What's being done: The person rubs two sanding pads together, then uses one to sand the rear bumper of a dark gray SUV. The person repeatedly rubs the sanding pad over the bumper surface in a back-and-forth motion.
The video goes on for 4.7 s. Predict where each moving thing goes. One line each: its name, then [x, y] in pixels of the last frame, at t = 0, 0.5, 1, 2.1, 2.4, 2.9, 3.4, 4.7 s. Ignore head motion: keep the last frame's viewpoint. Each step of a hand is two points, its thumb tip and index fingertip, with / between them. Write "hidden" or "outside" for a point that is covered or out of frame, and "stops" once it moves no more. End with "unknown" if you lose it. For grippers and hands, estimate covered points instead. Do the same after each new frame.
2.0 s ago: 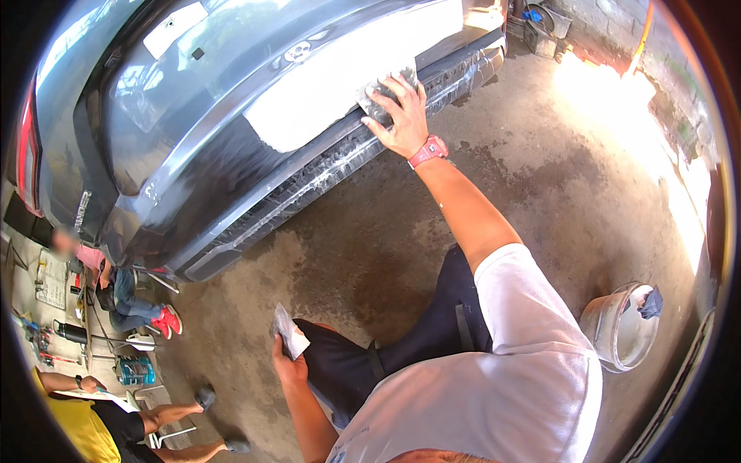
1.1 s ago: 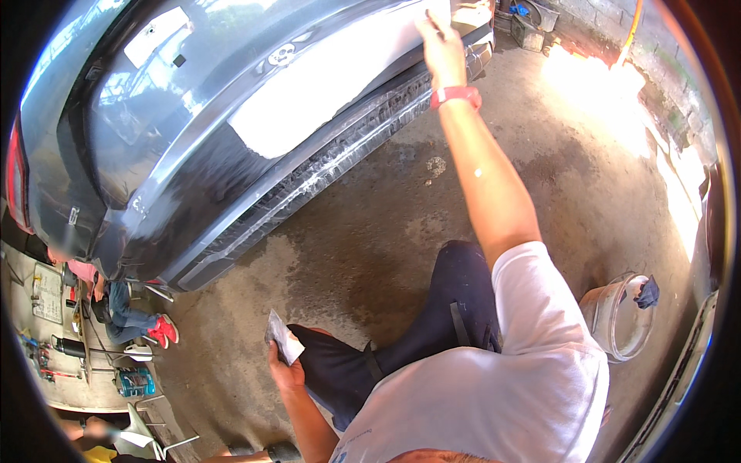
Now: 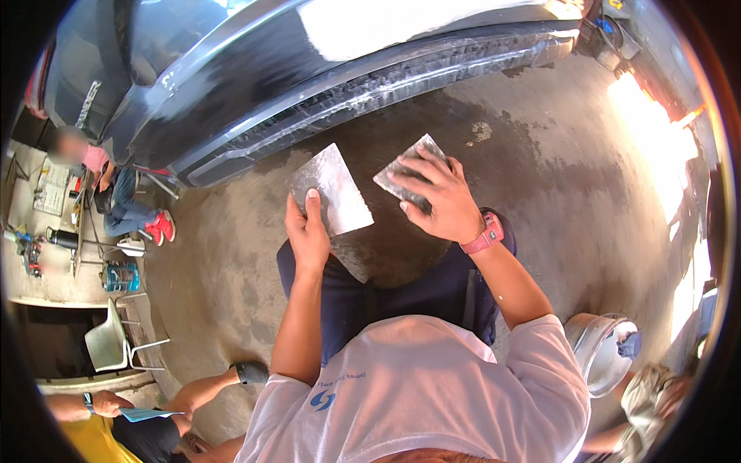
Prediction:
putty-stained metal spreader: [412, 174] [455, 92] [534, 6] [550, 7] [539, 2] outside outside [413, 194]
shiny rectangular metal spreader: [330, 192] [278, 209] [296, 251] [293, 256] [294, 252] [299, 246] [305, 239] [341, 139]
left hand: [314, 189]/[314, 181] [252, 213]/[250, 202] [278, 246]/[278, 243] [277, 252]/[277, 249] [276, 250]/[279, 245] [280, 242]/[286, 237] [283, 236]/[287, 232] [331, 128]/[333, 127]
right hand: [407, 205]/[391, 181] [464, 106]/[455, 84] outside outside outside outside outside [429, 213]/[382, 195]

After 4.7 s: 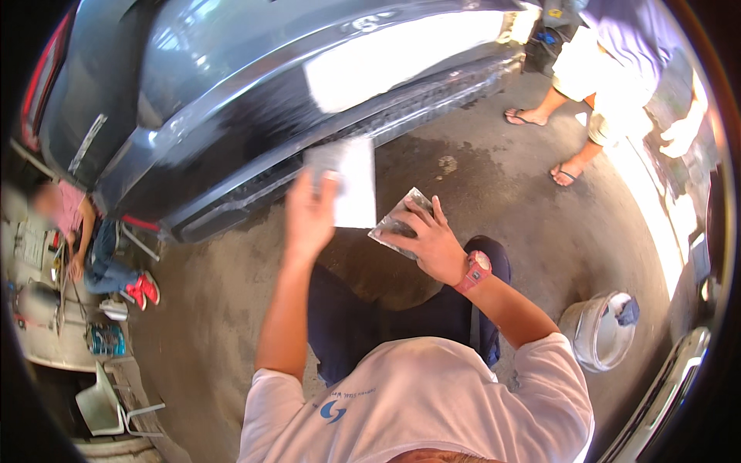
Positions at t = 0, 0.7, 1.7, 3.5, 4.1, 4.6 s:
putty-stained metal spreader: [405, 225] [493, 47] [504, 39] [499, 50] [495, 33] [432, 45]
shiny rectangular metal spreader: [340, 183] [166, 125] [157, 134] [162, 137] stops
left hand: [332, 173]/[331, 172] [158, 110]/[174, 93] [153, 113]/[164, 103] [157, 116]/[170, 102] stops
right hand: [421, 240]/[380, 229] [495, 43]/[498, 21] [498, 45]/[506, 19] [492, 60]/[502, 32] [487, 47]/[498, 17] [424, 66]/[442, 24]

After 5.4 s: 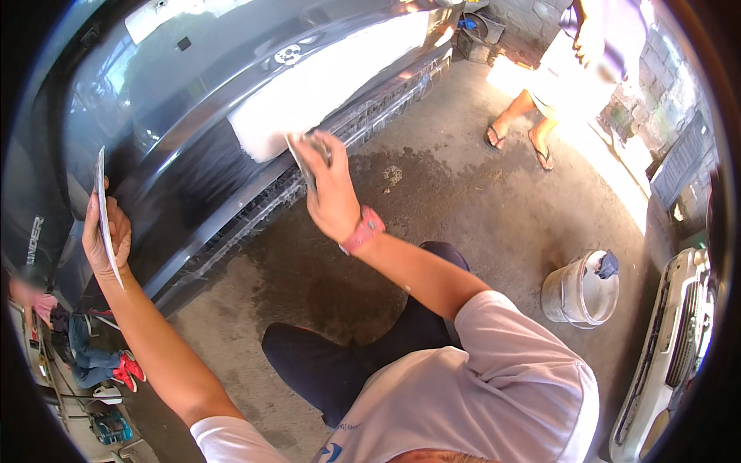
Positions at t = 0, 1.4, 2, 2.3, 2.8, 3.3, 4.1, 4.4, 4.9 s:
putty-stained metal spreader: [306, 160] [418, 34] [300, 143] [247, 214] [340, 315] [377, 148] [322, 117] [322, 137] [402, 71]
shiny rectangular metal spreader: [105, 218] [279, 366] [279, 356] [279, 354] [295, 315] [276, 348] stops
left hand: [91, 199]/[105, 176] [265, 370]/[268, 361] [266, 360]/[270, 351] [265, 360]/[269, 350] [279, 321]/[280, 312] [265, 351]/[270, 342] [265, 356]/[270, 346] stops
right hand: [319, 182]/[298, 138] [413, 52]/[417, 25] [295, 171]/[294, 126] [271, 236]/[241, 207] [361, 315]/[326, 316] [412, 133]/[379, 126] [304, 142]/[306, 111] [305, 165]/[308, 137] [394, 70]/[401, 58]

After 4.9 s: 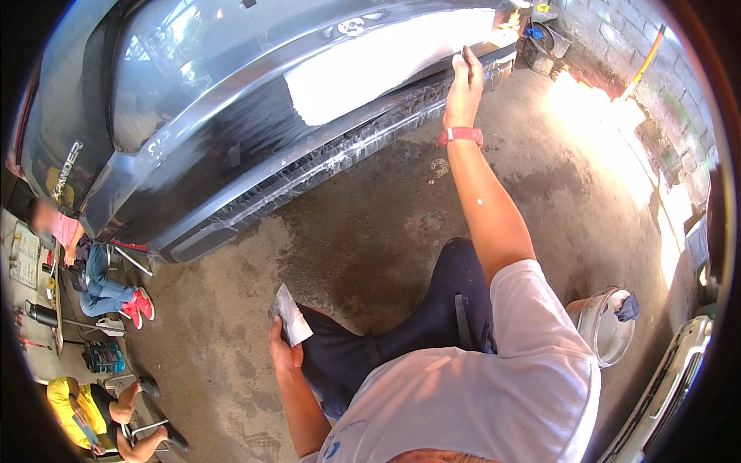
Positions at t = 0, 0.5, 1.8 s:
putty-stained metal spreader: [463, 63] [310, 142] [381, 264]
shiny rectangular metal spreader: [291, 316] [292, 314] [327, 281]
left hand: [274, 317]/[281, 311] [276, 316]/[284, 308] [310, 281]/[315, 272]
right hand: [455, 60]/[463, 50] [288, 161]/[308, 128] [399, 268]/[381, 250]

